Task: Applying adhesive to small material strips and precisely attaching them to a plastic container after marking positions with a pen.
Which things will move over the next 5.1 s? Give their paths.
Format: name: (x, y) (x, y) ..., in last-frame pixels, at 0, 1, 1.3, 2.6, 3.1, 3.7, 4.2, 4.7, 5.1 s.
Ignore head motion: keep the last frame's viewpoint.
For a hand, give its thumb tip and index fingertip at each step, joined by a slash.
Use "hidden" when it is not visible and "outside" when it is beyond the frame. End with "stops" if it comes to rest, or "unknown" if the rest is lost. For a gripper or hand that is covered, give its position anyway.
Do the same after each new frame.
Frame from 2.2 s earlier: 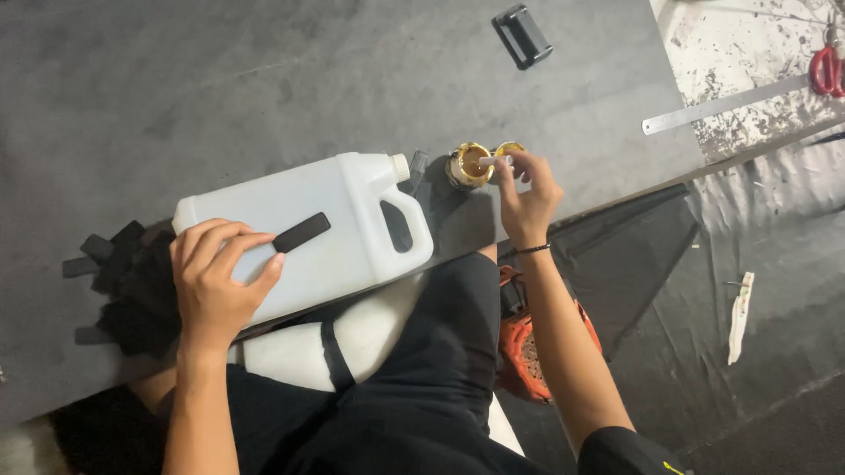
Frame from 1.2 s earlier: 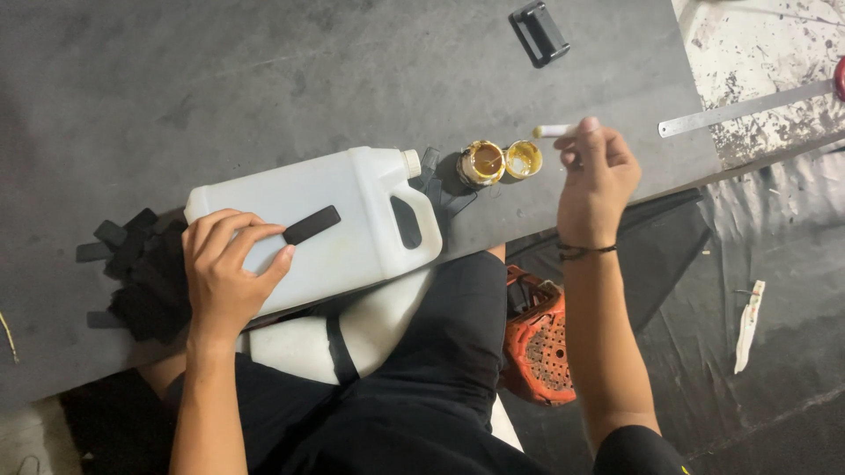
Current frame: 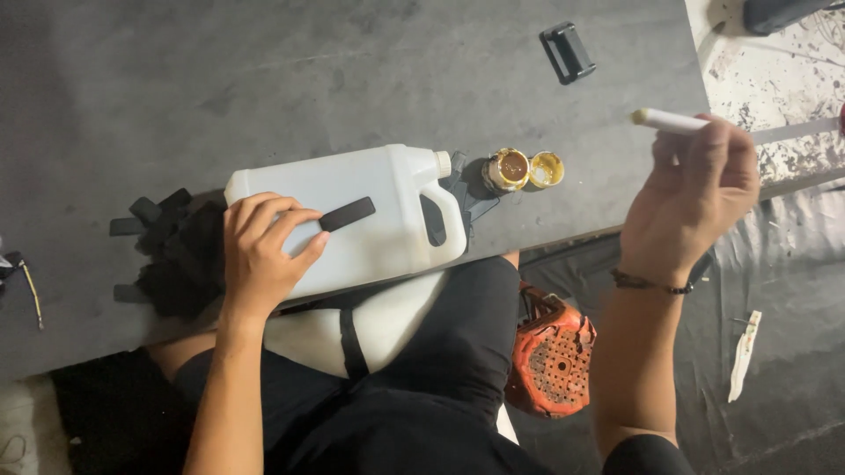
white glue applicator stick: (671, 123) (578, 165) (707, 135) (326, 227) (352, 207) (338, 213) (363, 212) stops
right hand: (719, 135)/(701, 131) (604, 162)/(597, 178) (747, 158)/(722, 136) (333, 229)/(331, 226) (360, 211)/(360, 210) (348, 218)/(347, 217) (371, 212)/(371, 210) (374, 207)/(374, 204) (376, 217)/(378, 213)

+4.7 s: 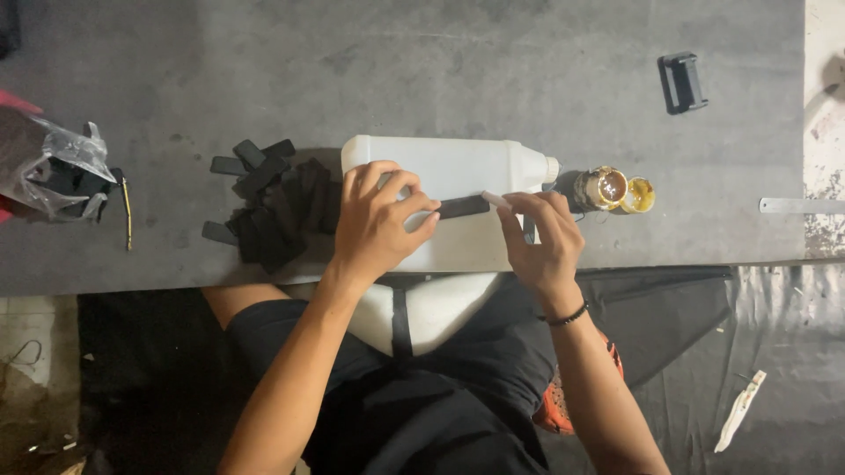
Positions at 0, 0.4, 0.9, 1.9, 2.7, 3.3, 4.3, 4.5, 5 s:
white glue applicator stick: (496, 201) (495, 207) (484, 216) (503, 221) (451, 252) (482, 239) (596, 205) (633, 197) (640, 192)
small black strip: (462, 206) (462, 206) (462, 204) (445, 204) (448, 204) (460, 208) stops
left hand: (438, 210)/(427, 211) (437, 209)/(425, 212) (439, 209)/(424, 212) (417, 208)/(410, 204) (399, 226)/(432, 169) (403, 229)/(431, 173) (434, 221)/(444, 178) (441, 222)/(447, 179) (442, 219)/(447, 182)
right hand: (503, 202)/(506, 200) (502, 212)/(508, 210) (493, 223)/(495, 225) (522, 233)/(527, 229) (463, 257)/(461, 242) (500, 242)/(497, 230) (618, 213)/(622, 209) (648, 202)/(659, 200) (654, 191)/(660, 190)

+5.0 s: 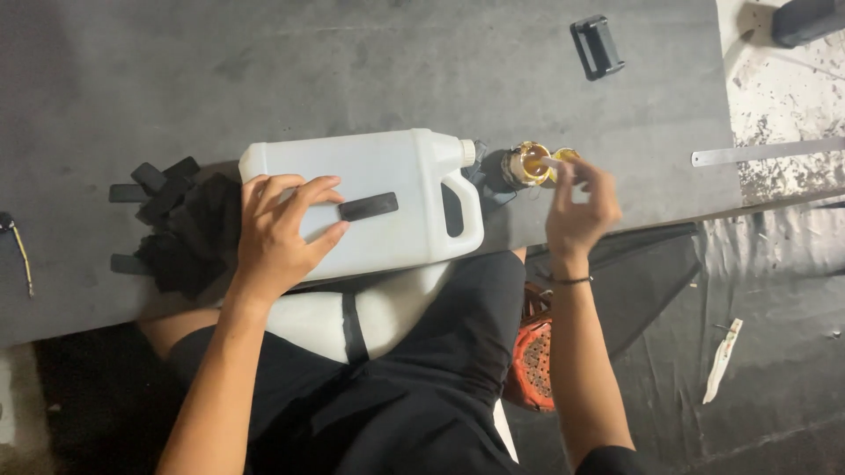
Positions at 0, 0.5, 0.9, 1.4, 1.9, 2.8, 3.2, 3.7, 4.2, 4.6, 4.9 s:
white glue applicator stick: (553, 164) (554, 180) (568, 175) (548, 185) (655, 164) (399, 201) (380, 215) (388, 197) (401, 205) (389, 208) (382, 202)
right hand: (566, 160)/(571, 159) (562, 182)/(570, 179) (581, 176)/(587, 174) (554, 185)/(560, 183) (680, 181)/(675, 182) (410, 200)/(414, 193) (389, 219)/(389, 211) (397, 194)/(395, 190) (414, 205)/(416, 200) (395, 209)/(394, 205) (393, 206)/(393, 201)

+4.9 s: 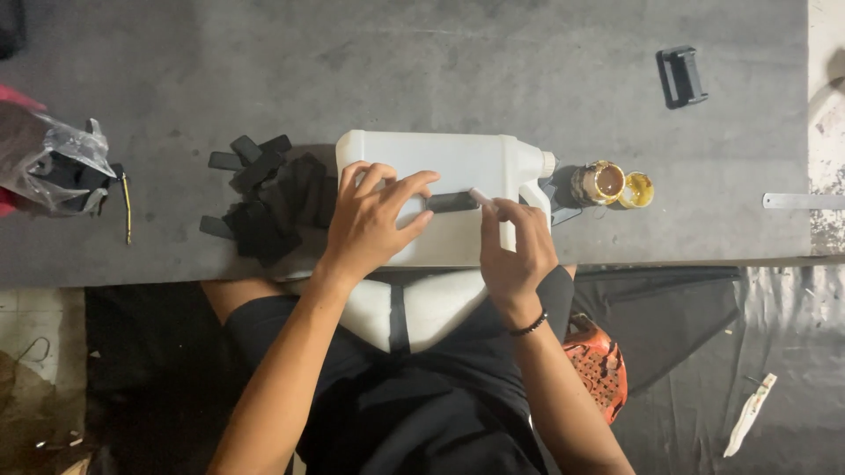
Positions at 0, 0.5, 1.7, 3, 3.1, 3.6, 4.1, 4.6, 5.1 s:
white glue applicator stick: (481, 198) (464, 201) (442, 199) (490, 204) (480, 200) (453, 198) (457, 214) (461, 230) (469, 239)
small black strip: (453, 202) (451, 201) (460, 199) (461, 201) (455, 200) (432, 208) stops
left hand: (429, 211)/(436, 176) (428, 210)/(435, 174) (403, 226)/(428, 200) (411, 227)/(422, 200) (413, 228)/(425, 203) (412, 228)/(423, 178) (427, 238)/(435, 177) (433, 237)/(434, 176) (434, 237)/(432, 174)
right hand: (489, 203)/(493, 198) (473, 206)/(473, 202) (449, 204)/(452, 199) (508, 209)/(510, 201) (497, 208)/(501, 201) (465, 202)/(465, 192) (463, 214)/(464, 206) (466, 235)/(467, 227) (479, 240)/(478, 235)

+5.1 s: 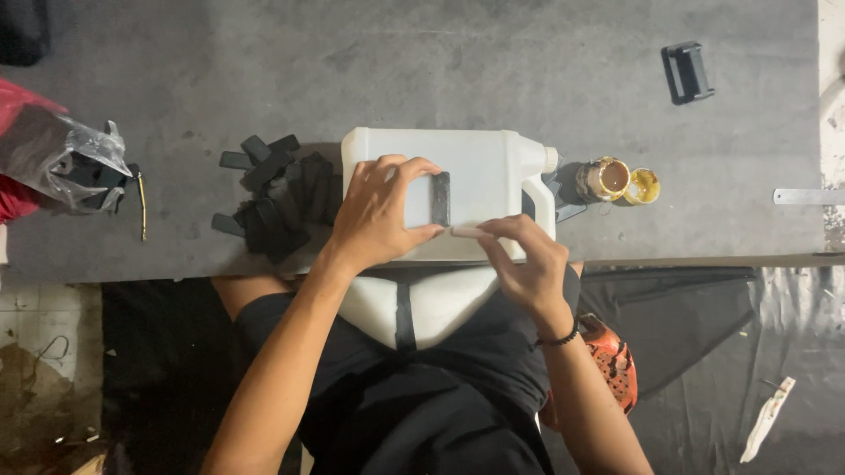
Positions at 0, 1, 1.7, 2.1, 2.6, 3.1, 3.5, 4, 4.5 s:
white glue applicator stick: (471, 232) (489, 228) (485, 200) (491, 195) (469, 196) (471, 193) (497, 212) (512, 245) (495, 243)
left hand: (438, 232)/(435, 169) (438, 218)/(452, 172) (439, 209)/(442, 175) (432, 203)/(438, 172) (433, 201)/(439, 172) (433, 202)/(439, 173) (435, 205)/(438, 170) (401, 190)/(416, 151) (399, 183)/(408, 161)
right hand: (482, 233)/(481, 228) (505, 233)/(508, 224) (502, 203)/(507, 197) (511, 200)/(514, 194) (477, 199)/(483, 194) (482, 194)/(487, 192) (521, 214)/(520, 212) (534, 250)/(534, 248) (517, 246)/(517, 244)

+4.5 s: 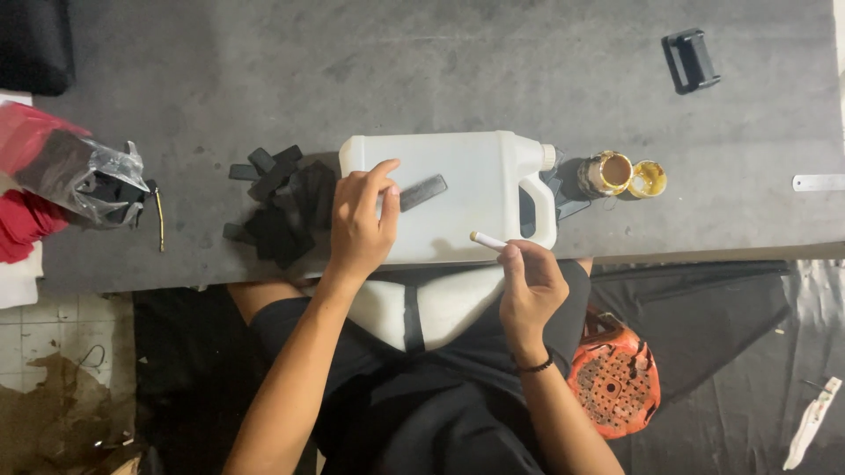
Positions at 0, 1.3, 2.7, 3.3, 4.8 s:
white glue applicator stick: (490, 241) (492, 250) (490, 212) (552, 229) (440, 168)
small black strip: (422, 193) (450, 206) (450, 196) (453, 202) (355, 159)
left hand: (392, 187)/(399, 164) (426, 206)/(468, 163) (439, 202)/(450, 164) (442, 210)/(449, 177) (362, 176)/(330, 156)
right hand: (512, 244)/(512, 242) (515, 251)/(509, 251) (502, 214)/(509, 210) (578, 235)/(566, 236) (469, 162)/(462, 164)

